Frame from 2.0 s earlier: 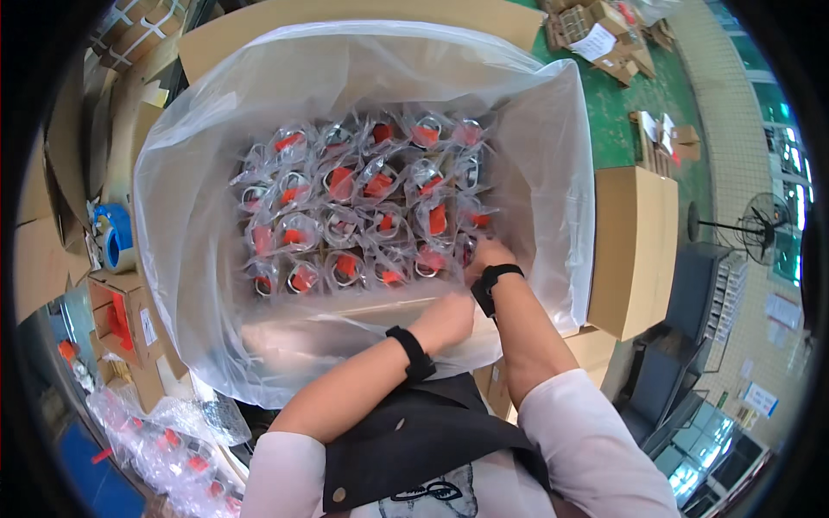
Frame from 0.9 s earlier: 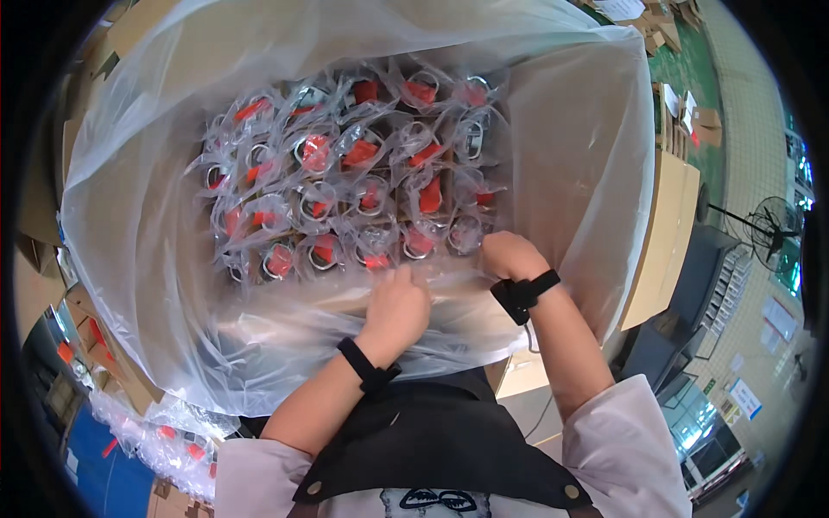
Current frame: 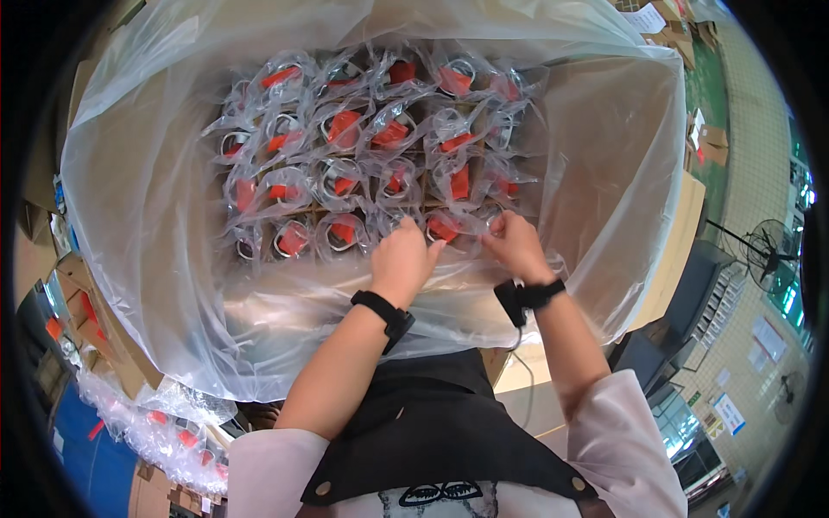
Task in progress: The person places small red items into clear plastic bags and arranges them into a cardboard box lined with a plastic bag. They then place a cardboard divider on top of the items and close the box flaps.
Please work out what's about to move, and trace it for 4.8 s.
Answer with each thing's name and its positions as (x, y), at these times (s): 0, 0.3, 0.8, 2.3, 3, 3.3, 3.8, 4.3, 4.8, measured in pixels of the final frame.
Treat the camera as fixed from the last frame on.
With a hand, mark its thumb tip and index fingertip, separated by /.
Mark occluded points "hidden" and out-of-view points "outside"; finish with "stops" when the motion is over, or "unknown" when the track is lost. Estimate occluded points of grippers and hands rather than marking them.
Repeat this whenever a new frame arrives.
left hand: (428, 245)/(412, 237) (418, 239)/(415, 240) (432, 247)/(431, 241) (395, 260)/(391, 251) (401, 257)/(399, 256) (323, 257)/(323, 248) (346, 265)/(346, 257) (298, 268)/(288, 253) (279, 276)/(265, 267)
right hand: (486, 232)/(495, 236) (442, 251)/(442, 246) (466, 258)/(456, 243) (396, 249)/(383, 228) (415, 243)/(410, 229) (416, 241)/(418, 242) (354, 224)/(358, 222) (377, 246)/(379, 238) (373, 241)/(376, 233)

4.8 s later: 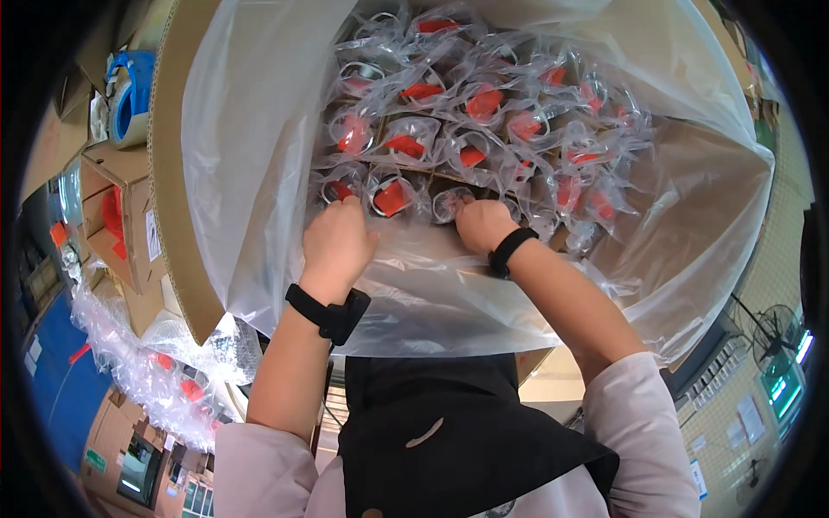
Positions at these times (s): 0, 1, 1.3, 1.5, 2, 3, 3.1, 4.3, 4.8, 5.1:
left hand: (371, 235)/(355, 221) (389, 238)/(382, 233) (379, 225)/(378, 207) (383, 229)/(379, 226) (329, 219)/(307, 182) (320, 205)/(319, 178) (319, 197)/(315, 168) (327, 167)/(340, 184) (347, 163)/(352, 168) (352, 144)/(355, 153)
right hand: (466, 225)/(466, 217) (396, 227)/(386, 212) (393, 219)/(393, 209) (402, 209)/(398, 205) (399, 222)/(378, 189) (346, 202)/(350, 201) (345, 203)/(347, 200) (333, 121)/(333, 116) (369, 122)/(370, 111) (360, 139)/(356, 121)

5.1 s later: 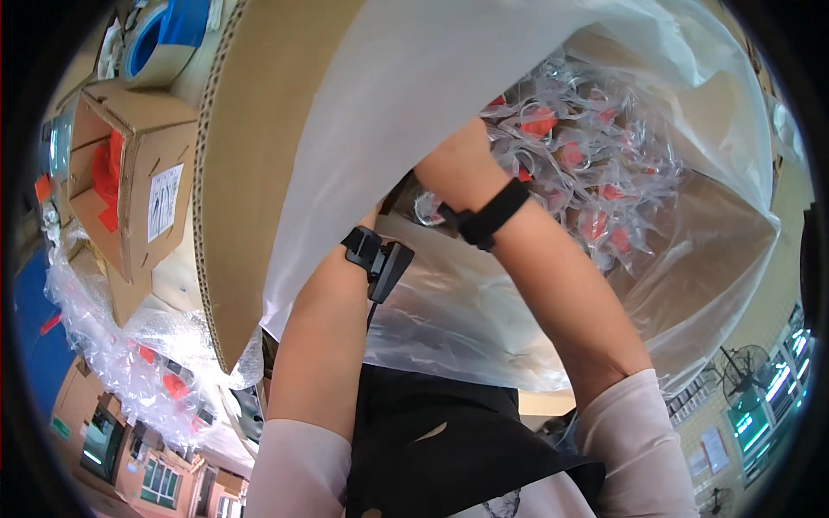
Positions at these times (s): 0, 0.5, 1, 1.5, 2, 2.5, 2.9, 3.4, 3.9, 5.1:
left hand: (398, 136)/(395, 146) (400, 154)/(385, 127) (382, 171)/(382, 128) (382, 170)/(387, 144) (440, 171)/(447, 146) (440, 189)/(435, 187) (497, 178)/(504, 153) (484, 216)/(494, 178) (499, 190)/(494, 182) (565, 211)/(547, 203)
right hand: (416, 134)/(416, 113) (378, 135)/(381, 131) (385, 161)/(391, 137) (453, 220)/(456, 204) (460, 146)/(463, 148) (451, 170)/(455, 152) (498, 231)/(506, 208) (512, 194)/(509, 181) (502, 207)/(502, 187) (555, 245)/(552, 239)

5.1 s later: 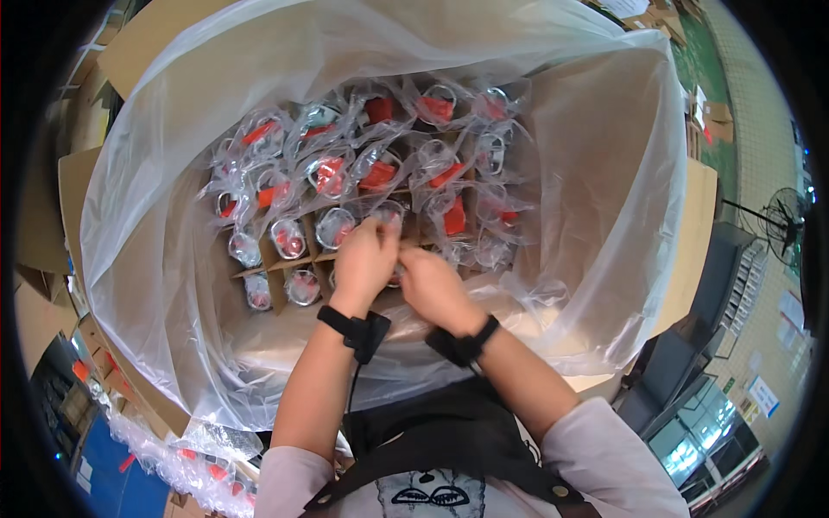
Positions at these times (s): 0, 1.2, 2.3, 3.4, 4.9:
left hand: (399, 231)/(386, 231) (433, 226)/(428, 215) (487, 208)/(474, 192) (474, 229)/(472, 218) (478, 191)/(479, 171)
right hand: (407, 267)/(406, 262) (442, 213)/(444, 210) (511, 228)/(508, 218) (509, 249)/(513, 229) (492, 167)/(492, 158)

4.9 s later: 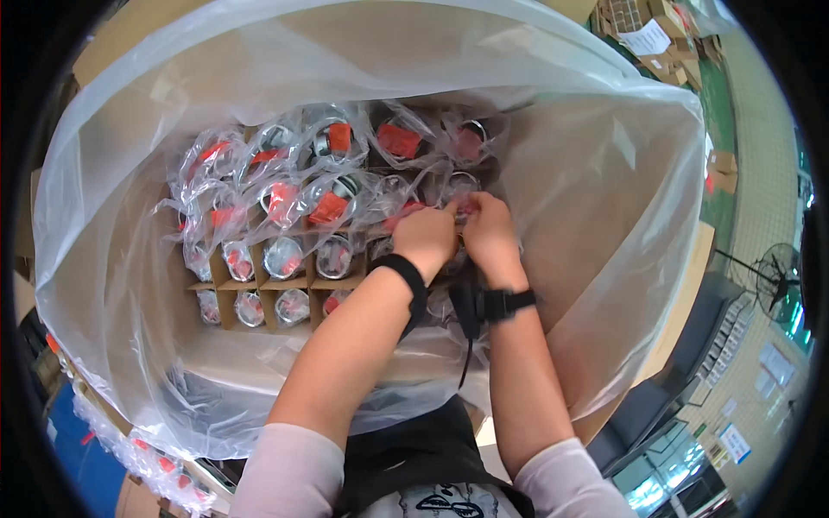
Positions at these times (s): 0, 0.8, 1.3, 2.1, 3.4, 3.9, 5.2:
left hand: (444, 232)/(451, 209) (387, 227)/(388, 198) (395, 234)/(394, 213) (303, 211)/(302, 214) (340, 241)/(336, 198) (295, 255)/(290, 249) (292, 242)/(267, 205)
right hand: (462, 209)/(465, 197) (420, 202)/(424, 195) (409, 221)/(402, 188) (339, 213)/(348, 209) (347, 200)/(348, 191) (348, 214)/(349, 198) (298, 193)/(308, 190)

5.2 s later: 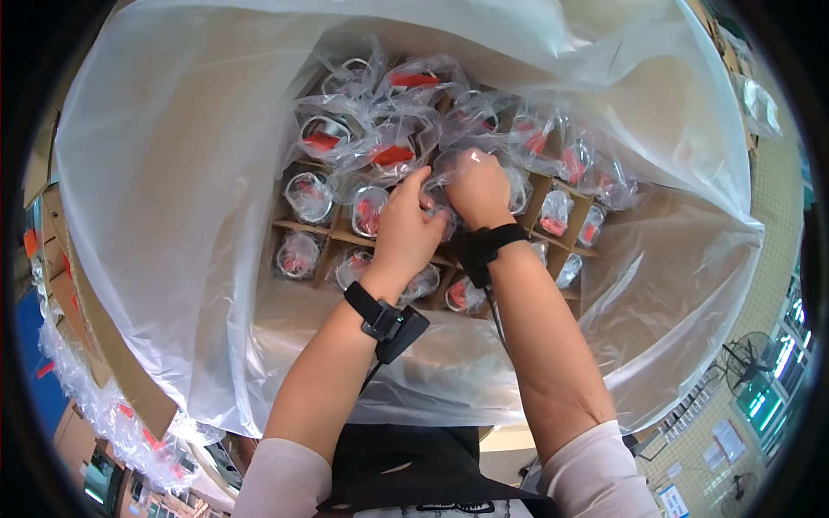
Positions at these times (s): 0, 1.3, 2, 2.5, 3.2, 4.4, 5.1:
left hand: (443, 217)/(423, 168) (355, 204)/(351, 193) (383, 185)/(376, 165) (324, 170)/(328, 178) (309, 152)/(302, 178) (334, 92)/(331, 62) (378, 144)/(385, 124)
right hand: (455, 170)/(463, 170) (429, 175)/(430, 149) (401, 175)/(396, 168) (339, 177)/(332, 169) (313, 168)/(316, 175) (326, 112)/(324, 106) (404, 104)/(406, 91)

